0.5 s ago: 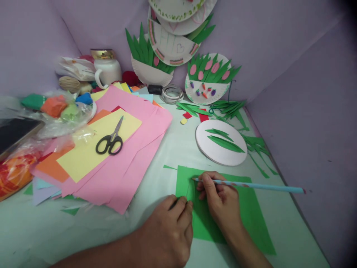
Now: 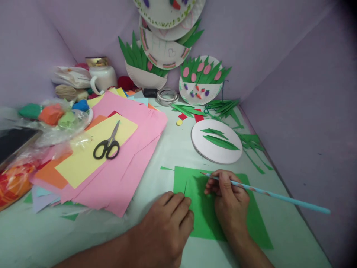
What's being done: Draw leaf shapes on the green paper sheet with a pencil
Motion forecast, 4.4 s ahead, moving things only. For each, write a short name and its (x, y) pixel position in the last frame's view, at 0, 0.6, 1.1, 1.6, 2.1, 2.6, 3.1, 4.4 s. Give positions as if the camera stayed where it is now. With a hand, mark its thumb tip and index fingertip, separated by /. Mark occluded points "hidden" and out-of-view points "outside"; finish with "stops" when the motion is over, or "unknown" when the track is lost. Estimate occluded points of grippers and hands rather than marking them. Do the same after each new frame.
light blue pencil: (262, 192) (256, 188) (251, 184) (257, 234) (230, 267) outside (235, 266) (235, 260)
green paper leaf template: (188, 192) (188, 192) (188, 192) (188, 192) (188, 208) (178, 199) (176, 198) (180, 201)
left hand: (192, 228)/(196, 216) (189, 220)/(189, 209) (194, 221)/(189, 218) (170, 187)/(175, 186) (179, 212)/(182, 218) (175, 204)/(176, 212) (174, 202)/(171, 212) (180, 222)/(185, 189)
right hand: (221, 172)/(212, 178) (212, 171)/(205, 182) (212, 171)/(204, 180) (216, 180)/(208, 176) (197, 229)/(201, 222) (213, 229)/(212, 226) (215, 226)/(213, 223) (216, 229)/(213, 225)

